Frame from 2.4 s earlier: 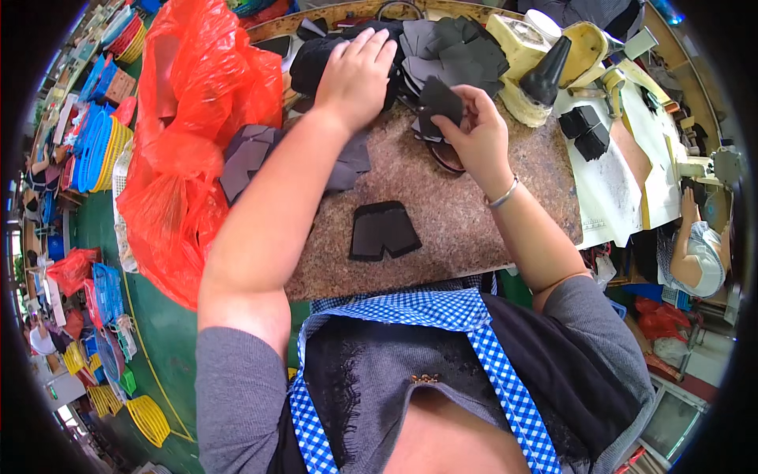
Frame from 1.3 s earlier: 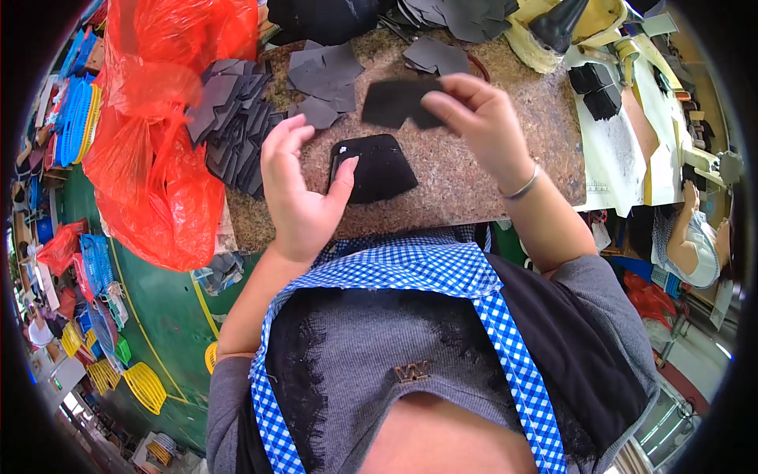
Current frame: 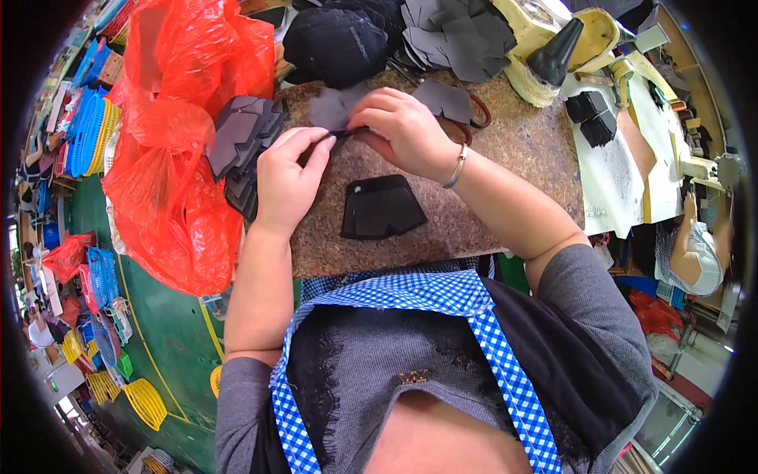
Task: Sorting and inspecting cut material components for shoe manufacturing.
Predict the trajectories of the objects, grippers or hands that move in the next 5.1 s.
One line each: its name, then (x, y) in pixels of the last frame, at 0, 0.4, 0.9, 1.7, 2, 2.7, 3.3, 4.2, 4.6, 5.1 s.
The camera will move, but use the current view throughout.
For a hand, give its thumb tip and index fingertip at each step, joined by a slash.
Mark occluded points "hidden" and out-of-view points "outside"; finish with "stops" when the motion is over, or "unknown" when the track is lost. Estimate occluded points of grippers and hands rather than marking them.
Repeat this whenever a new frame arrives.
bunch of grey cut pieces: (336, 118) (348, 161) (382, 191) (434, 128) (445, 102) (445, 102) (445, 102) hidden hidden hidden
grey notched cut piece: hidden hidden hidden (308, 172) (337, 178) (318, 165) (348, 197) (385, 210) stops
grey notched cut piece: hidden hidden hidden (329, 139) (375, 158) (351, 165) (426, 182) (392, 99) (434, 104) (455, 92)
black fabric piece: hidden hidden hidden hidden hidden hidden hidden hidden (351, 44) (359, 89)
left hand: (328, 140)/(327, 131) (330, 143)/(334, 134) (358, 181)/(359, 154) (332, 169)/(293, 176) (365, 181)/(342, 169) (327, 148)/(322, 138) (351, 182)/(359, 158) (379, 72)/(373, 59) (344, 37)/(334, 32) (337, 65)/(322, 69)
right hand: (363, 132)/(354, 114) (376, 144)/(360, 131) (385, 150)/(376, 140) (422, 83)/(427, 77) (387, 141)/(373, 125) (390, 202)/(390, 188) (401, 186)/(416, 162) (406, 111)/(418, 101) (441, 106)/(446, 104) (474, 70)/(475, 69)

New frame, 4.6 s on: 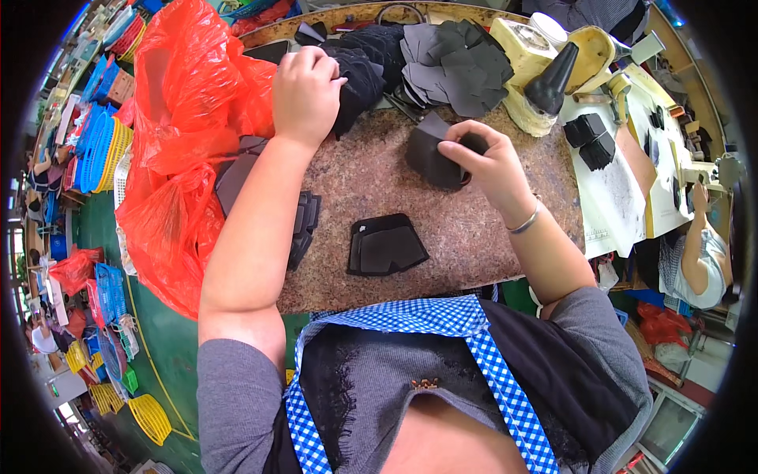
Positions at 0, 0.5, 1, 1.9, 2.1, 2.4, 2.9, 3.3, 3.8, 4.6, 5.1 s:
grey notched cut piece: (434, 145) (454, 132) (423, 137) (387, 242) (385, 240) (396, 243) (390, 245) (390, 245) (390, 245) hidden hidden
black fabric piece: (352, 85) (361, 132) (341, 171) (379, 227) (379, 227) (379, 227) (379, 227) (379, 227) (379, 227) hidden hidden
bunch of black fabric pieces: hidden hidden (401, 124) (401, 124) (401, 124) (399, 116) (387, 130) (403, 142) (349, 177) (366, 176) (366, 176)
black fabric piece: hidden hidden hidden hidden hidden hidden hidden hidden hidden (389, 246) (377, 222)
grey notched cut piece: hidden hidden hidden hidden hidden hidden hidden hidden hidden (427, 170) (391, 230)
left hand: (345, 77)/(335, 73) (339, 106)/(325, 111) (315, 159)/(334, 130) (382, 244)/(364, 220) (382, 251)/(359, 223) (379, 239)/(366, 231) (385, 146)/(369, 118) (379, 161)/(365, 144) (322, 187)/(311, 179) (383, 240)/(366, 211) (372, 250)/(363, 249)
right hand: (441, 147)/(445, 144) (471, 109)/(472, 107) (446, 125)/(445, 121) (403, 234)/(403, 204) (403, 236)/(404, 202) (407, 155)/(428, 129) (394, 117)/(409, 93) (403, 119)/(415, 114) (363, 150)/(366, 142) (404, 180)/(401, 170) (403, 225)/(403, 199)

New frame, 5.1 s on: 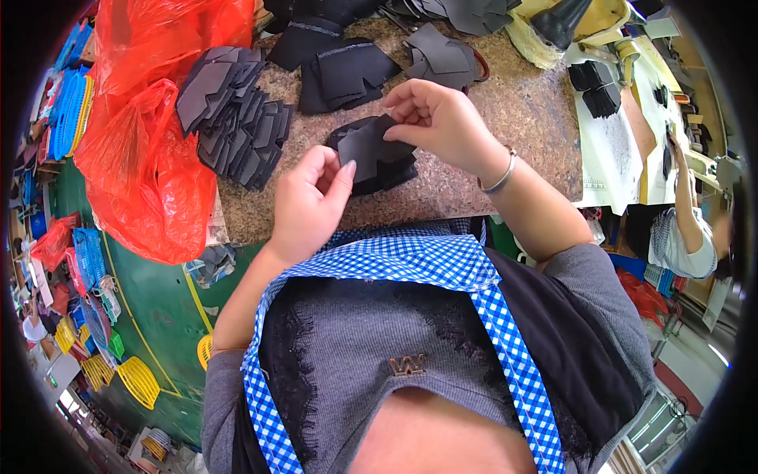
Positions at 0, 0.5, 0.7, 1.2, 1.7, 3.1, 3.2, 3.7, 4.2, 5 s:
black fabric piece: hidden hidden (352, 69) (358, 68) (351, 57) (395, 168) stops
grey notched cut piece: hidden hidden hidden (435, 60) (425, 54) (431, 47) (430, 51) (429, 46) (403, 71) (377, 160)
left hand: (351, 166)/(341, 165) (346, 173)/(340, 149) (353, 176)/(356, 159) (346, 75)/(325, 55) (329, 71)/(312, 51) (425, 114)/(439, 81) (424, 112)/(437, 77) (419, 104)/(436, 71) (392, 81)/(398, 77) (370, 169)/(361, 165)
right hand: (388, 139)/(389, 111) (397, 152)/(390, 128) (410, 184)/(394, 172) (434, 72)/(445, 45) (437, 78)/(441, 69) (458, 43)/(456, 42) (452, 48)/(453, 45) (451, 38)/(458, 42) (412, 100)/(429, 65) (409, 189)/(398, 164)

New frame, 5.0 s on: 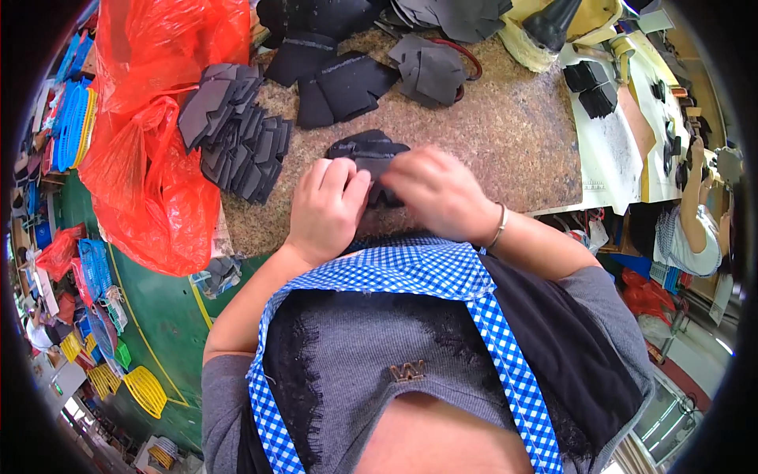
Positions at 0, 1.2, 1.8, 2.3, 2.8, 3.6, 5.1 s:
grey notched cut piece: (431, 71) (434, 78) (373, 153) (372, 170) (392, 163) (392, 163) hidden
black fabric piece: hidden hidden hidden (342, 93) (344, 92) (336, 86) (366, 138)
grey notched cut piece: hidden hidden (432, 79) (432, 79) (416, 84) (429, 88) (377, 161)
left hand: (368, 180)/(359, 177) (414, 127)/(420, 93) (362, 163)/(352, 136) (357, 169)/(338, 153) (332, 94)/(314, 74) (328, 89)/(313, 78) (366, 174)/(348, 148)
right hand: (407, 199)/(395, 175) (442, 75)/(450, 66) (390, 158)/(393, 137) (403, 171)/(394, 153) (428, 95)/(419, 74) (437, 105)/(451, 86) (402, 157)/(405, 123)

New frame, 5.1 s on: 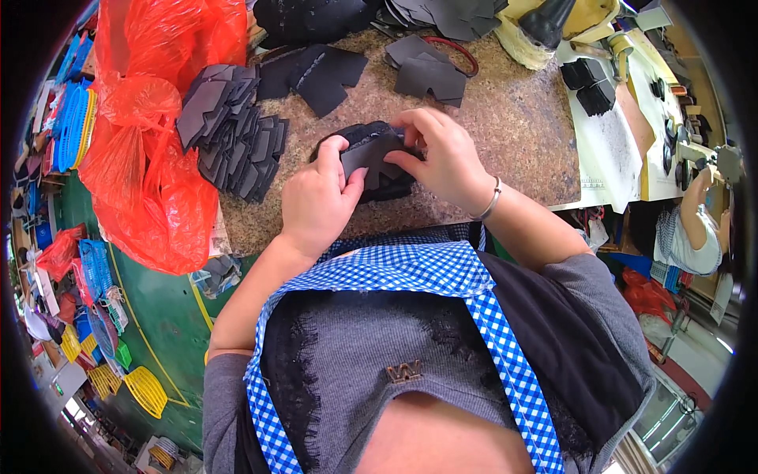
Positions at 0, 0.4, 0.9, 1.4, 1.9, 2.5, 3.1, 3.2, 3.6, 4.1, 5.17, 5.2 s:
black fabric piece: (328, 77) (327, 75) (327, 77) (320, 75) (363, 118) (365, 132) (365, 132) (365, 132) (365, 132) (365, 132) hidden hidden
grey notched cut piece: (430, 79) (418, 81) (426, 78) (424, 82) (433, 76) (386, 160) (397, 142) (386, 166) (373, 161) (376, 162) hidden hidden
grey notched cut piece: hidden hidden hidden hidden hidden hidden (314, 205) (340, 213) (340, 212) (405, 103) (374, 163) (376, 166)
black fabric piece: hidden hidden hidden hidden hidden (314, 77) (314, 77) (314, 77) (314, 77) (318, 71) (366, 135) (366, 135)
left hand: (362, 173)/(343, 147) (318, 80)/(296, 67) (314, 88)/(296, 80) (305, 83)/(294, 77) (337, 119)/(324, 100) (357, 138)/(350, 123) (337, 154)/(328, 123) (367, 169)/(350, 140) (357, 172)/(332, 152) (337, 89)/(323, 76) (355, 172)/(338, 154) (356, 173)/(338, 157)
right hand: (397, 156)/(401, 123) (430, 79)/(431, 61) (436, 76)/(439, 59) (435, 86)/(443, 65) (448, 80)/(428, 51) (386, 137)/(382, 127) (397, 110)/(395, 103) (382, 148)/(374, 130) (393, 163)/(382, 114) (400, 113)/(405, 97) (389, 165)/(389, 132) (389, 166)/(392, 130)

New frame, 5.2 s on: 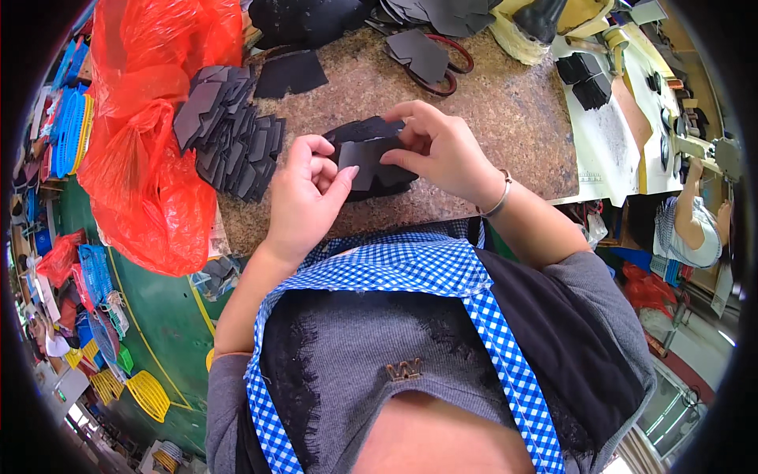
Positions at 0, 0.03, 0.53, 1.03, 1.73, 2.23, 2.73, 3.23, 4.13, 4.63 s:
black fabric piece: (290, 73) (290, 73) (295, 74) (323, 89) (356, 130) (356, 130) (356, 130) (356, 130) hidden hidden
grey notched cut piece: (419, 56) (419, 56) (417, 52) (410, 57) (383, 122) (374, 168) (368, 159) (371, 161) hidden hidden
grey notched cut piece: hidden hidden hidden hidden hidden hidden (404, 134) (415, 100) (370, 134) (369, 142)
black fabric piece: hidden hidden hidden hidden hidden hidden hidden (304, 1) (375, 176) (375, 176)
left hand: (354, 169)/(337, 152) (355, 171)/(337, 155) (295, 88)/(293, 75) (325, 106)/(324, 89) (335, 114)/(338, 119) (342, 160)/(329, 141) (343, 152)/(321, 135) (334, 18)/(309, 5) (359, 143)/(338, 117) (351, 160)/(331, 139)
right hand: (388, 162)/(387, 129) (388, 163)/(390, 127) (429, 62)/(440, 40) (425, 61)/(422, 39) (399, 97)/(393, 82) (373, 146)/(359, 126) (385, 154)/(374, 93) (414, 108)/(425, 87) (381, 129)/(385, 115) (390, 141)/(389, 109)

